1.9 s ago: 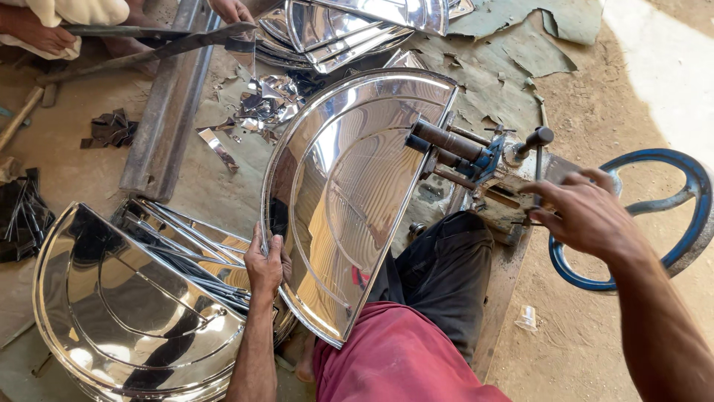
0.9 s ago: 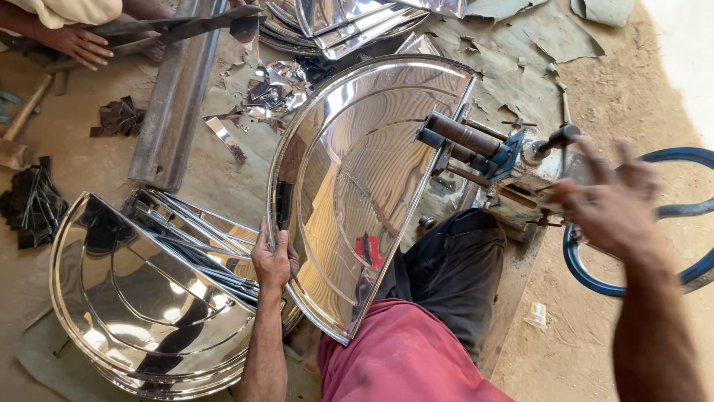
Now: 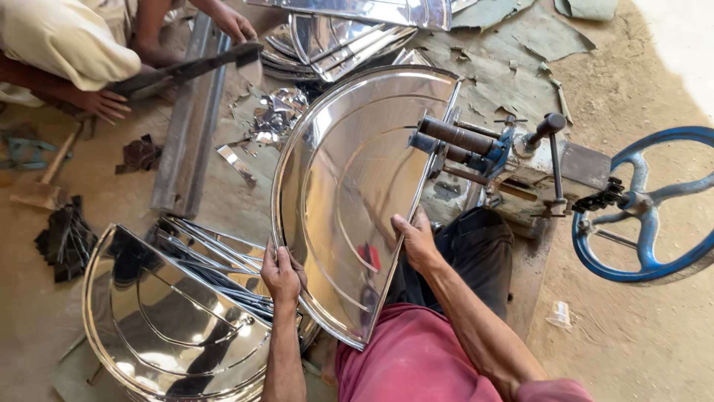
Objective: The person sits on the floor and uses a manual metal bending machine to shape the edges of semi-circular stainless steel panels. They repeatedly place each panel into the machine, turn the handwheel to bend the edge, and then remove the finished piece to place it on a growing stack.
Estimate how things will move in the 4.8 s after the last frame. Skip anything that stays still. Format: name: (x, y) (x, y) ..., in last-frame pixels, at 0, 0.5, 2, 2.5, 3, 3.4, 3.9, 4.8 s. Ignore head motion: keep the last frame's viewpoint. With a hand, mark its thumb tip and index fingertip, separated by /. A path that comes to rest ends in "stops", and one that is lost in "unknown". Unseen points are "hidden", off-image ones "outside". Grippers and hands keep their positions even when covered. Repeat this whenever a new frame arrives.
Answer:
semi-circular steel panel: (357, 199) (254, 123) (324, 222) (355, 208) stops
metal screw crank lever: (556, 165) (556, 165) (556, 165) (556, 165) (546, 140) (559, 118) (541, 128) (524, 132)
left hand: (280, 249)/(276, 236) (215, 258)/(203, 247) (259, 247)/(255, 242) (309, 271)/(280, 251) (307, 270)/(277, 248) (306, 268)/(276, 246) (305, 274)/(277, 251) (304, 274)/(274, 250)
right hand: (397, 216)/(401, 203) (328, 202)/(326, 176) (376, 207)/(377, 193) (400, 209)/(401, 196) (536, 166)/(528, 183) (566, 84)/(559, 111) (498, 151)/(498, 124) (475, 138)/(474, 134)

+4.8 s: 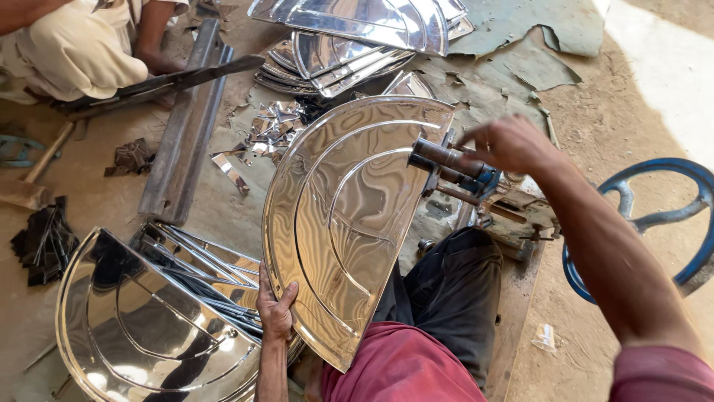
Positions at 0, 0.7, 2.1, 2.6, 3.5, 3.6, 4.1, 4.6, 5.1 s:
semi-circular steel panel: (346, 223) (347, 220) (365, 188) (373, 162) (394, 122) (394, 121) (396, 114) stops
metal screw crank lever: (515, 156) (565, 136) (562, 140) (562, 140) (562, 140) (562, 140) (562, 140) (562, 140) (544, 123)
left hand: (294, 285)/(266, 260) (298, 283)/(277, 261) (323, 241)/(312, 238) (335, 215)/(323, 216) (359, 167)/(344, 170) (361, 165)/(346, 168) (363, 157)/(346, 165) (366, 153)/(348, 156) (368, 153)/(341, 157)
right hand: (469, 160)/(468, 156) (592, 112)/(594, 121) (709, 184)/outside (624, 302)/(639, 310) (646, 290)/(667, 297) (675, 271)/(711, 276) (676, 277)/(681, 280) (604, 268)/(653, 277) (532, 135)/(545, 120)

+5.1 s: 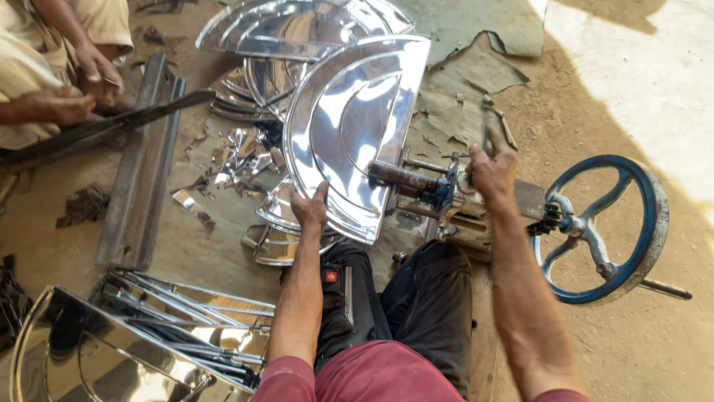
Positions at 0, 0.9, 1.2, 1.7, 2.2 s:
semi-circular steel panel: (351, 132) (352, 129) (353, 130) (348, 128) (317, 159)
metal screw crank lever: (486, 134) (469, 172) (481, 199) stops
left hand: (327, 177)/(303, 182) (329, 174)/(309, 184) (330, 172)/(309, 183) (317, 169)/(299, 172) (297, 229)/(286, 211)
right hand: (475, 147)/(487, 131) (459, 193)/(453, 184) (507, 259)/(491, 262) (361, 209)/(361, 205) (363, 241)/(359, 235)

